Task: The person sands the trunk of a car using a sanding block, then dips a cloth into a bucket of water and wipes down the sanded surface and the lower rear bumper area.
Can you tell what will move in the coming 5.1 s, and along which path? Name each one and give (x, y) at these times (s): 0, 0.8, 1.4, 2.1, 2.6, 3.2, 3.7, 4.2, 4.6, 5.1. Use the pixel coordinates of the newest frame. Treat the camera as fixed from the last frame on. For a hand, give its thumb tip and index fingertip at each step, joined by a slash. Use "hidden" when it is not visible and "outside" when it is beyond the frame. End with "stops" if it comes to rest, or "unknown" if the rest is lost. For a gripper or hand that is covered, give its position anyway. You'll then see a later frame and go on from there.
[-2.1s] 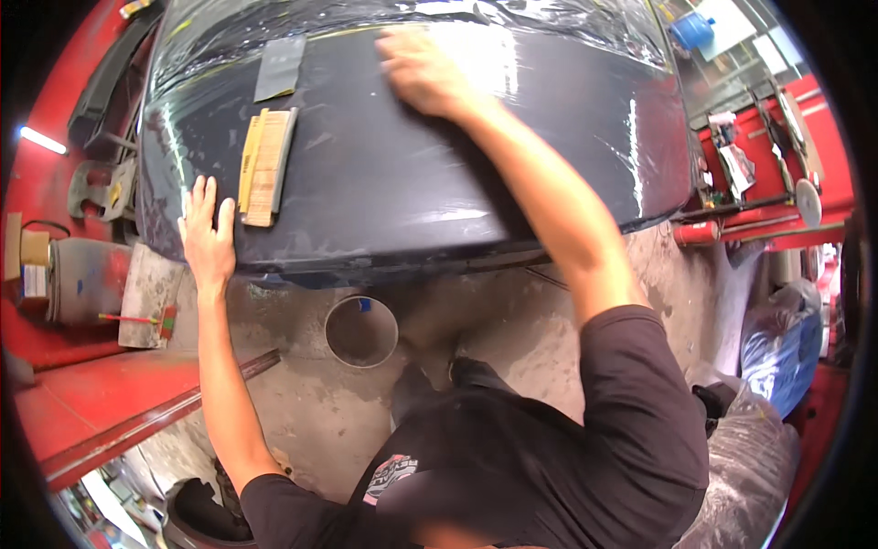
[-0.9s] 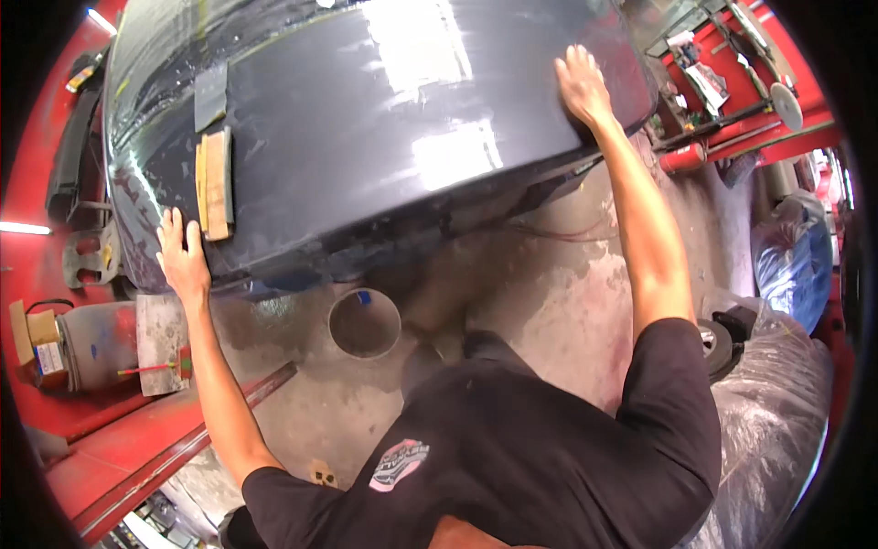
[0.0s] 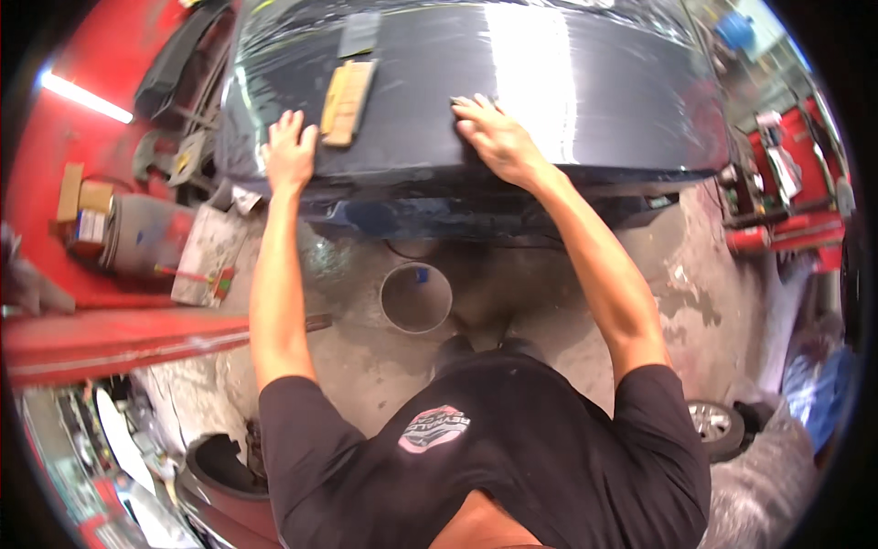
yellow wooden sanding block with grey sandpaper: (347, 102) (293, 156) (400, 323) (413, 310) (428, 345) (420, 331) (424, 311) (428, 315) hidden hidden
flat grey sanding pad: (359, 34) (359, 34) (359, 34) (359, 34) (345, 41) (413, 315) (448, 291) hidden hidden hidden
small grey-green sandpaper sheet: (458, 103) (541, 283) (492, 278) (437, 272) (437, 272) (437, 272) (437, 272) (437, 272) (437, 272) hidden
purple cloth: hidden hidden hidden hidden hidden hidden hidden hidden (422, 308) (369, 278)
left hand: (309, 131)/(295, 115) (313, 164)/(292, 135) (402, 321)/(394, 318) (414, 312)/(410, 310) (426, 344)/(423, 344) (419, 329)/(415, 332) (422, 313)/(418, 315) (423, 313)/(418, 316) (416, 307)/(417, 313) (359, 277)/(365, 260)
right hand: (467, 127)/(464, 106) (530, 283)/(528, 280) (429, 298)/(426, 280) (352, 68)/(341, 49) (340, 37)/(347, 34) (419, 306)/(420, 305) (448, 295)/(441, 287) (447, 304)/(446, 302) (423, 310)/(422, 309) (388, 251)/(382, 249)

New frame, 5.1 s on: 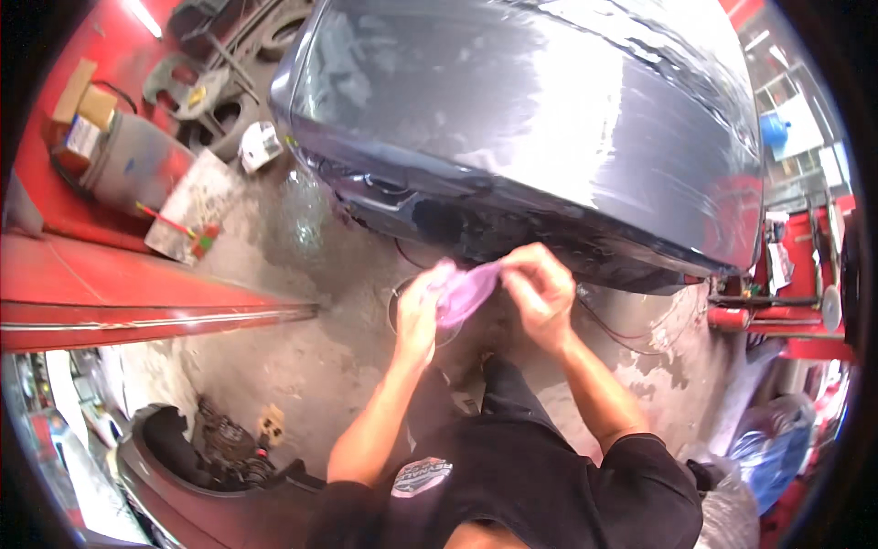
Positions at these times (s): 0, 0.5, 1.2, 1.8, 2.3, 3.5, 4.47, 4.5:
purple cloth: (464, 291) (579, 136) (453, 28) (601, 88) (391, 12) (497, 86) (704, 145) (706, 148)
left hand: (442, 285)/(449, 267) (587, 149)/(564, 103) (472, 28)/(464, 11) (606, 97)/(606, 70) (392, 8)/outside (511, 99)/(499, 60) (700, 147)/(710, 134) (706, 151)/(714, 137)
right hand: (510, 271)/(506, 267) (680, 211)/(683, 191) (662, 210)/(666, 193) (671, 213)/(673, 198) (676, 215)/(673, 200) (671, 213)/(672, 198) (739, 244)/(744, 236) (739, 245)/(744, 236)

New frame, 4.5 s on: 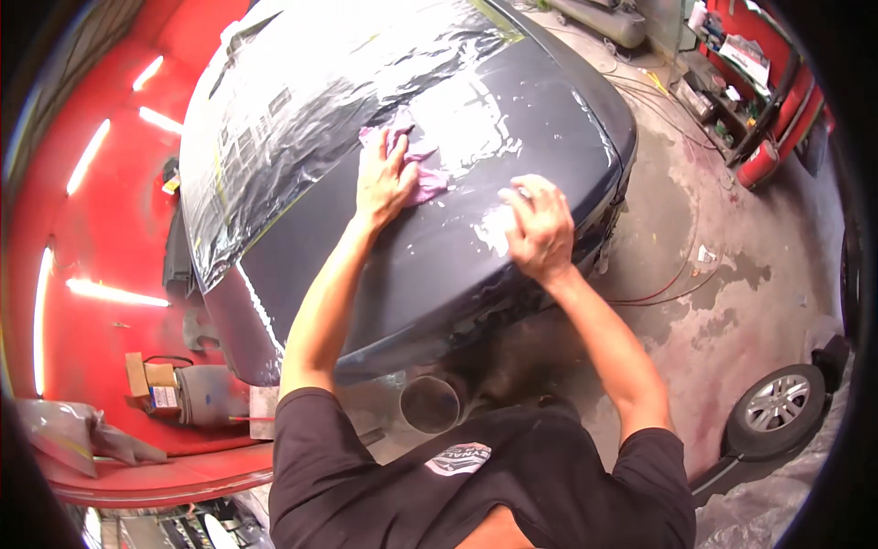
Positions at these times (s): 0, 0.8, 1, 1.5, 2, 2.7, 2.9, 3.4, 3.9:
purple cloth: (407, 159) (539, 70) (575, 115) (532, 157) (304, 310) (261, 371) (309, 354) (561, 202) (579, 212)
left hand: (410, 162)/(406, 134) (541, 68)/(536, 55) (582, 118)/(580, 103) (544, 161)/(536, 130) (310, 311)/(293, 293) (261, 371)/(252, 361) (330, 363)/(311, 348) (558, 245)/(576, 208) (584, 225)/(599, 201)
right hand: (515, 214)/(513, 195) (511, 219)/(512, 204) (520, 222)/(521, 208) (617, 348)/(616, 339) (613, 370)/(613, 369) (612, 422)/(613, 418) (608, 406)/(609, 403) (616, 422)/(618, 417) (609, 469)/(607, 465)

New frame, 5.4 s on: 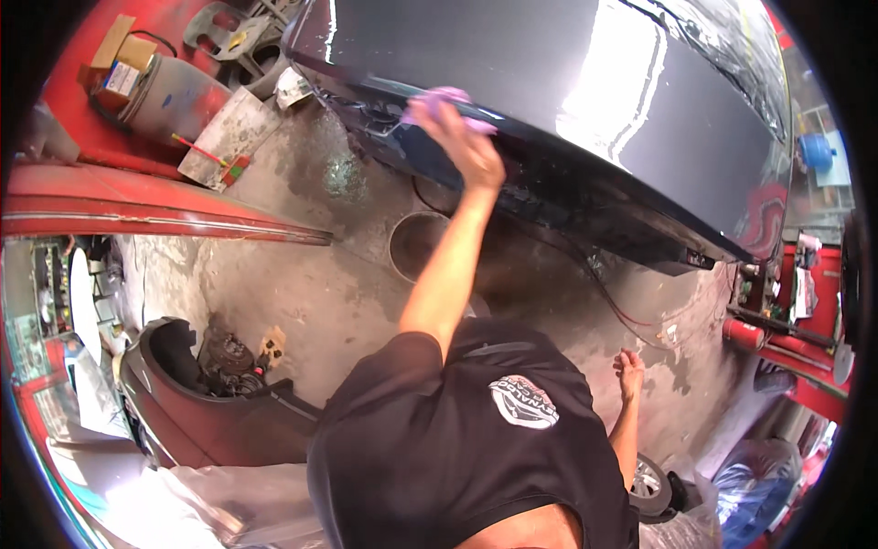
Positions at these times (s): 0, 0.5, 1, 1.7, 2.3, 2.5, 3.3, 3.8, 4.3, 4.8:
purple cloth: (447, 111) (448, 140) (402, 128) (412, 137) (497, 203) (562, 227) (585, 212) (626, 225) (492, 202) (648, 252)
left hand: (468, 124)/(435, 99) (407, 125)/(421, 105) (447, 130)/(421, 121) (446, 137)/(416, 125) (500, 191)/(482, 196) (540, 212)/(540, 209) (628, 210)/(609, 192) (632, 249)/(637, 235) (517, 196)/(492, 186) (663, 267)/(651, 241)
right hand: (620, 353)/(618, 348) (614, 370)/(612, 367) (633, 345)/(633, 338) (635, 355)/(635, 350) (616, 369)/(616, 366) (609, 365)/(610, 361) (639, 386)/(638, 380) (659, 386)/(657, 381) (656, 385)/(654, 380) (646, 394)/(645, 389)

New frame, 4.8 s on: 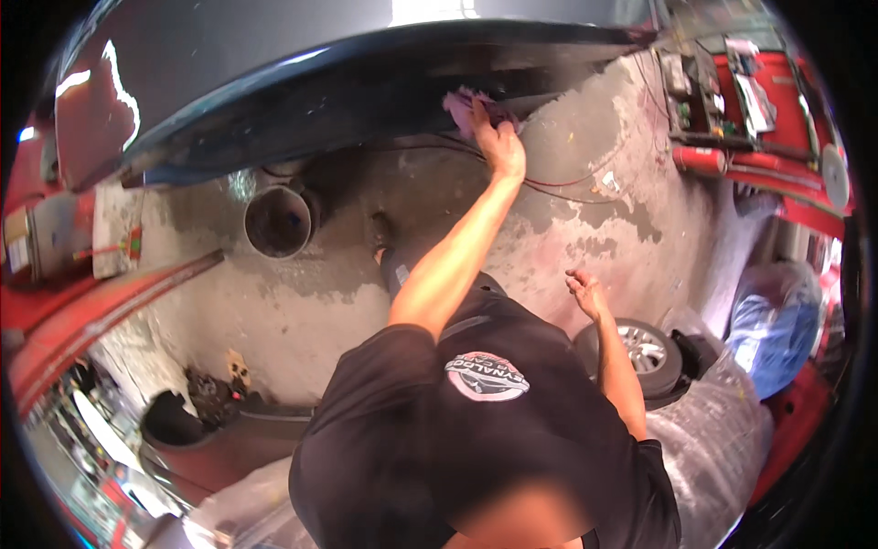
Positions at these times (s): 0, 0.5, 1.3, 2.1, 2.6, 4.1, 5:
purple cloth: (471, 111) (485, 92) (385, 118) (427, 136) (437, 159) (247, 228) (185, 279)
left hand: (500, 120)/(470, 97) (500, 122)/(506, 107) (370, 141)/(393, 135) (430, 157)/(438, 162) (423, 169)/(441, 136) (225, 218)/(226, 200) (164, 269)/(175, 272)
right hand: (568, 280)/(567, 273) (531, 314)/(530, 309) (453, 366)/(450, 362) (493, 291)/(497, 281) (428, 171)/(442, 137) (240, 265)/(221, 199) (194, 294)/(199, 288)

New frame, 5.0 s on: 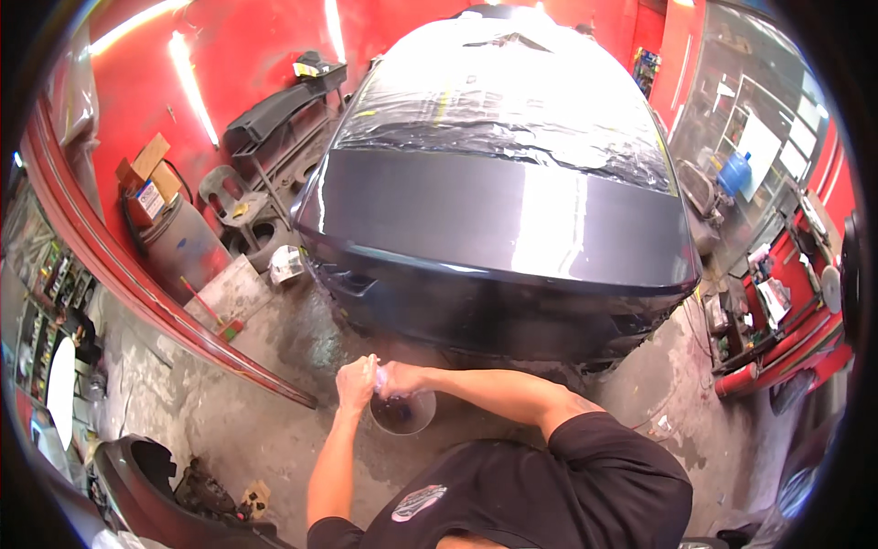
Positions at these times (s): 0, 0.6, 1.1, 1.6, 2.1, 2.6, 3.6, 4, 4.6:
purple cloth: (380, 379) (385, 384) (364, 398) (371, 373) (389, 384) (360, 375) (362, 366) hidden hidden
left hand: (373, 359)/(370, 369) (377, 358)/(393, 375) (307, 331)/(358, 306) (361, 319)/(372, 323) (356, 344)/(362, 351) (281, 318)/(332, 279) (358, 319)/(365, 330) (350, 315)/(355, 317) (364, 337)/(365, 343)
right hand: (379, 394)/(384, 393) (401, 387)/(396, 372) (371, 402)/(357, 422) (371, 389)/(378, 391) (382, 386)/(394, 376) (363, 378)/(357, 404) (348, 386)/(361, 390) (351, 366)/(362, 374) (370, 384)/(384, 376)

